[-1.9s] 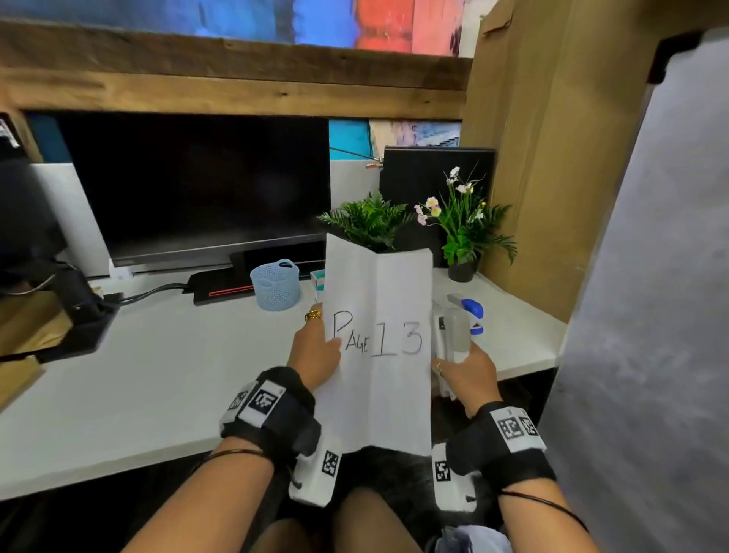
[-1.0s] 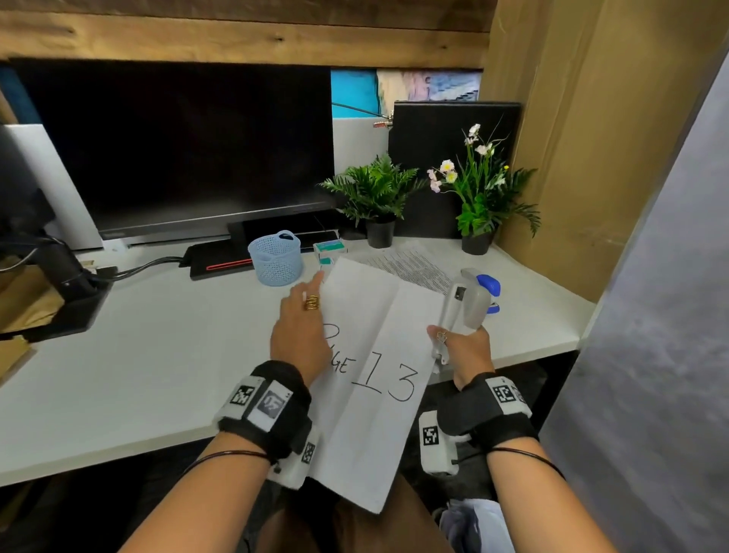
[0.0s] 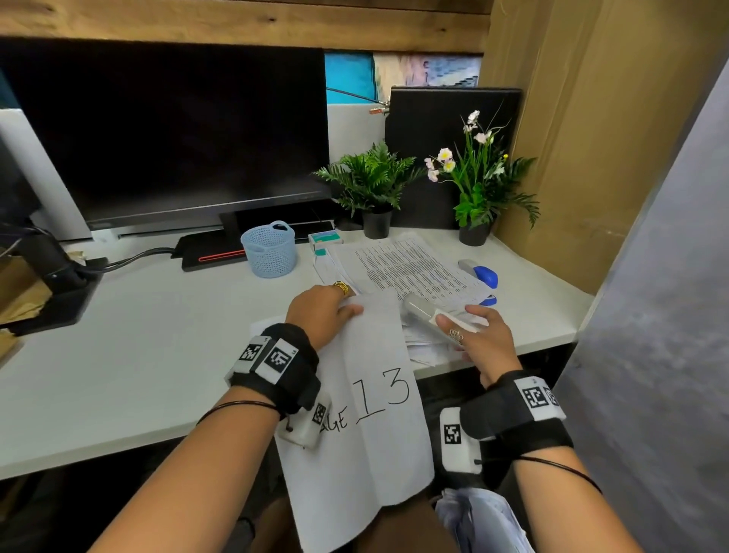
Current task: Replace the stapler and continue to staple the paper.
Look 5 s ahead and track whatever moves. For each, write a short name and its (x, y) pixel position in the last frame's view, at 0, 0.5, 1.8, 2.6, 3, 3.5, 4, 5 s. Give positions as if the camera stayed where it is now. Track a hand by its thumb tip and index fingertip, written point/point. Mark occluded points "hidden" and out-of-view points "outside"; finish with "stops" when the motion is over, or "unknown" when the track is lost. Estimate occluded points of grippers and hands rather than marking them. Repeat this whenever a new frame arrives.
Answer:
grey stapler: (439, 318) (447, 311) (417, 290) (424, 286) (424, 291) (426, 293) (424, 291) (288, 324)
paper marked "Page 13": (355, 410) (347, 407) (344, 407) (356, 395) (355, 400) (359, 403) (355, 409) (243, 460)
left hand: (361, 304)/(346, 298) (374, 303)/(371, 299) (377, 307)/(372, 304) (371, 301)/(357, 308) (376, 318)/(360, 315) (372, 309)/(346, 322) (372, 318)/(351, 322) (231, 357)/(221, 354)
right hand: (438, 315)/(462, 306) (477, 274)/(461, 275) (423, 252)/(419, 256) (441, 249)/(435, 259) (435, 246)/(423, 258) (443, 252)/(431, 265) (444, 249)/(433, 262) (271, 308)/(299, 302)

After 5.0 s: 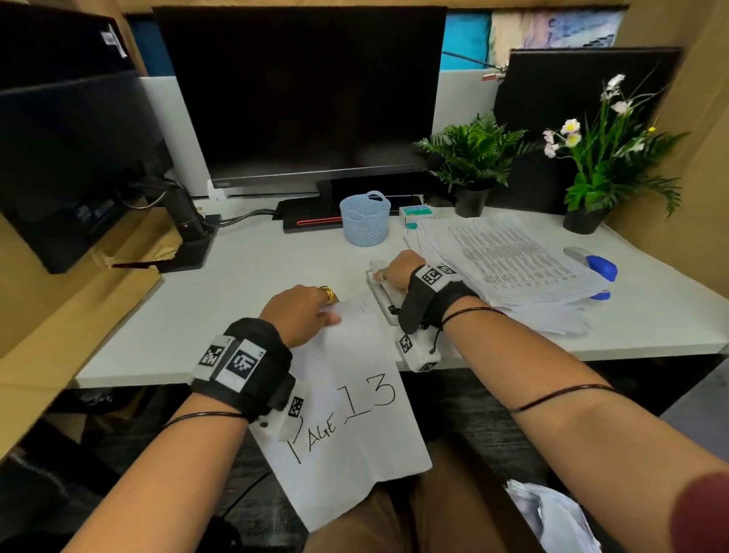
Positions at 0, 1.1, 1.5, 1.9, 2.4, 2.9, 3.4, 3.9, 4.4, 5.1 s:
paper marked "Page 13": (342, 408) (504, 360) (573, 416) (607, 485) (603, 508) (556, 508) hidden hidden hidden hidden
printed table sheets: (507, 255) (507, 255) (507, 255) (507, 255) (507, 255) (507, 255) (507, 255) (533, 262) (537, 243) (422, 300)
left hand: (337, 314)/(326, 310) (462, 334)/(459, 306) (545, 376)/(546, 393) (635, 416)/(627, 425) (591, 343)/(566, 307) (590, 342)/(564, 307) (592, 339)/(566, 302) (522, 333)/(516, 303) (516, 316)/(509, 290) (413, 251)/(389, 175)
right hand: (369, 274)/(393, 272) (546, 317)/(562, 308) (593, 414)/(568, 375) (664, 475)/(638, 441) (639, 483)/(623, 468) (541, 494)/(559, 492) (619, 362)/(610, 357) (565, 297)/(585, 295) (597, 260)/(594, 265) (493, 235)/(494, 235)

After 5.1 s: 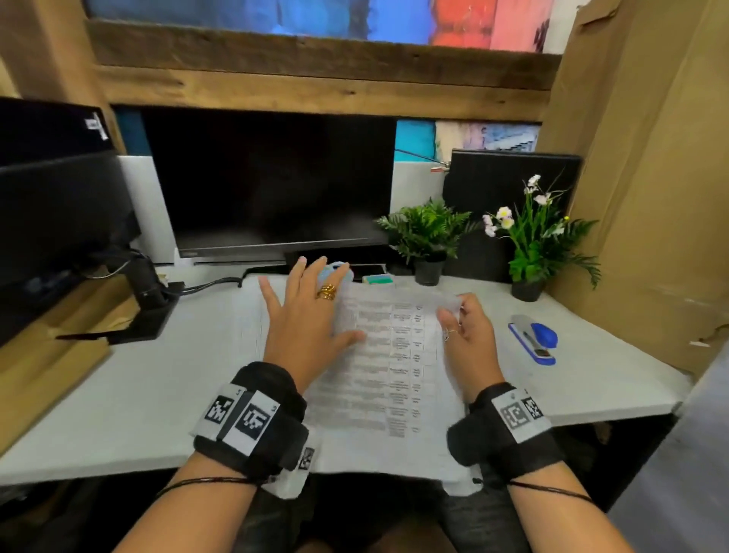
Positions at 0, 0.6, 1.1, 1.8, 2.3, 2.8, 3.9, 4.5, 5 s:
grey stapler: (345, 362) (345, 362) (340, 361) (367, 346) (372, 350) (370, 356) (338, 356) (319, 373) (320, 372)
printed table sheets: (370, 376) (298, 439) (269, 481) (298, 479) (316, 470) (317, 492) (307, 498) (297, 506) (335, 463)
left hand: (367, 326)/(344, 256) (251, 356)/(260, 358) (277, 384)/(260, 382) (315, 383)/(300, 387) (334, 372)/(315, 385) (335, 397)/(319, 390) (313, 411)/(301, 398) (287, 415)/(284, 405) (323, 398)/(315, 391)
right hand: (440, 310)/(440, 310) (363, 303)/(370, 327) (332, 357)/(351, 346) (360, 314)/(368, 310) (371, 321)/(368, 323) (359, 329)/(359, 332) (325, 312)/(343, 331) (297, 333)/(323, 335) (363, 419)/(363, 411)

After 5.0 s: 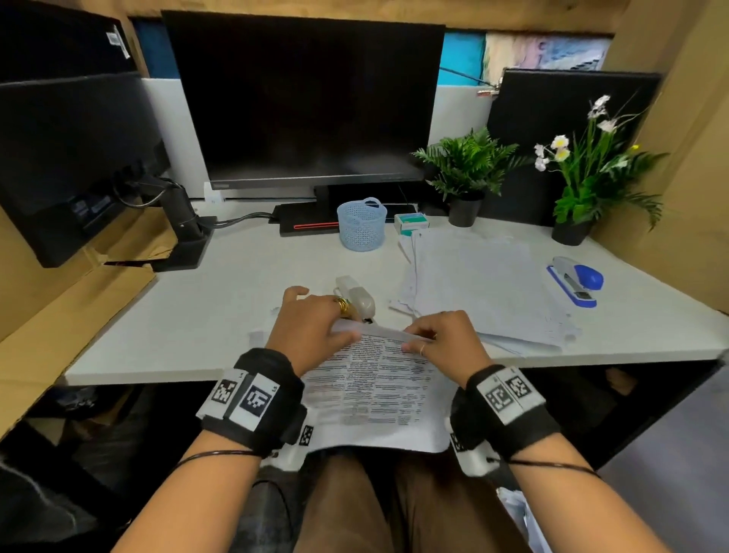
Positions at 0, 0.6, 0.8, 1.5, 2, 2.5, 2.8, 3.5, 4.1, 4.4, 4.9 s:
printed table sheets: (370, 385) (406, 373) (422, 382) (592, 436) (576, 526) (597, 505) (596, 530) (542, 509) (535, 512) hidden hidden
left hand: (363, 324)/(354, 318) (398, 320)/(387, 334) (409, 327)/(410, 338) (560, 347)/(559, 319) (574, 374)/(562, 323) (569, 373)/(562, 321) (566, 372)/(562, 320) (566, 372)/(563, 318) (567, 378)/(564, 318) (581, 359)/(546, 308) (526, 373)/(521, 328)
right hand: (401, 346)/(400, 339) (455, 338)/(448, 339) (497, 348)/(486, 342) (627, 427)/(588, 400) (592, 466)/(598, 489) (648, 492)/(650, 486) (634, 485)/(627, 487) (509, 498)/(540, 488) (518, 510)/(550, 499) (553, 431)/(557, 439) (546, 343)/(549, 350)

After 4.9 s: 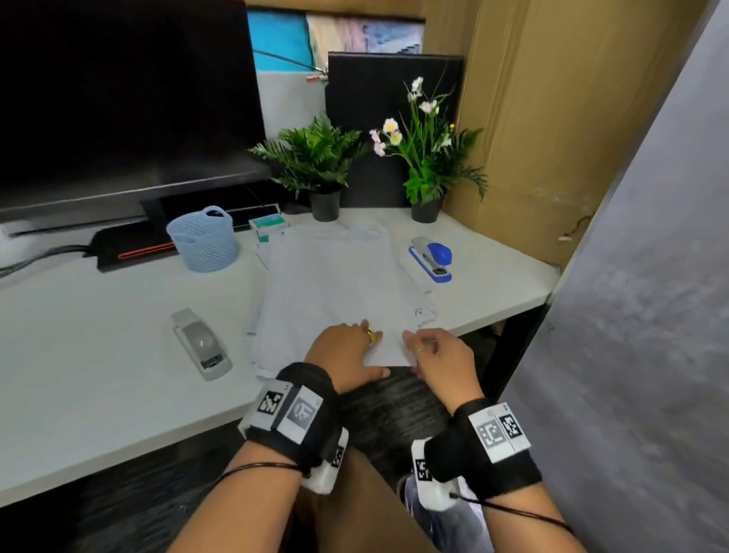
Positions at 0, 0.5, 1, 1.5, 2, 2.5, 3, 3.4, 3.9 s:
grey stapler: (202, 343) (202, 343) (202, 343) (182, 339) (219, 309) (213, 332) (227, 326) (239, 328) (243, 326)
blank white sheets: (336, 294) (320, 264) (185, 446) (127, 493) (131, 478) (137, 473) (148, 484) (153, 482) (155, 475)
left hand: (391, 370)/(383, 322) (341, 320)/(371, 279) (190, 352)/(202, 346) (140, 396)/(150, 388) (153, 373)/(163, 371) (177, 356)/(187, 364) (198, 368)/(202, 375) (210, 363)/(198, 374) (212, 362)/(194, 383)
right hand: (405, 333)/(412, 337) (403, 302)/(401, 294) (261, 355)/(276, 359) (168, 333)/(190, 315) (187, 298)/(206, 283) (191, 295)/(195, 293) (191, 296)/(203, 291) (215, 282)/(224, 281) (222, 282)/(229, 276)

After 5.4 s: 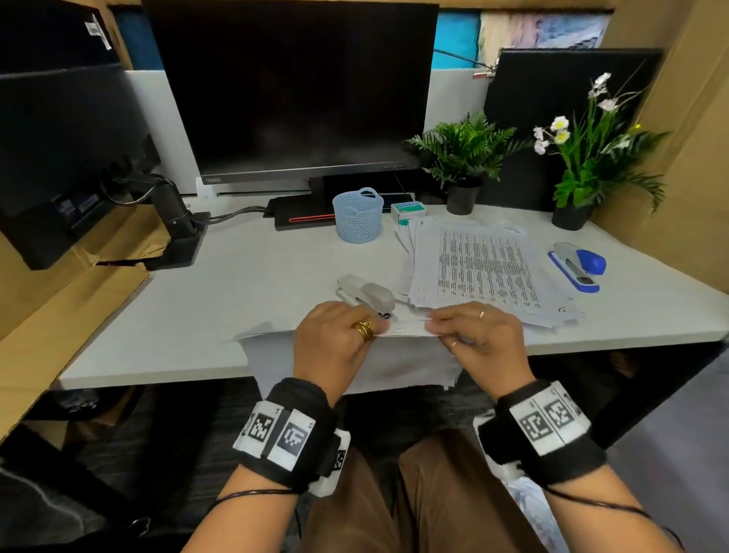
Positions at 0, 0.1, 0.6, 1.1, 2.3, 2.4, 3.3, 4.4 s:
blank white sheets: (376, 356) (388, 358) (463, 382) (581, 409) (555, 502) (546, 508) hidden hidden
stack of printed papers: (484, 270) (484, 270) (484, 270) (484, 270) (484, 270) (484, 270) (482, 272) (477, 240)
left hand: (385, 322)/(382, 326) (392, 320)/(388, 326) (429, 346)/(432, 351) (517, 399)/(544, 386) (591, 341)/(558, 297) (590, 341)/(558, 296) (536, 350)/(523, 312) (431, 272)/(392, 224)
right hand: (434, 326)/(427, 327) (442, 332)/(436, 332) (500, 364)/(508, 327) (639, 371)/(611, 368) (573, 465)/(571, 468) (559, 473)/(558, 476) (566, 326)/(560, 332) (547, 308)/(551, 291)

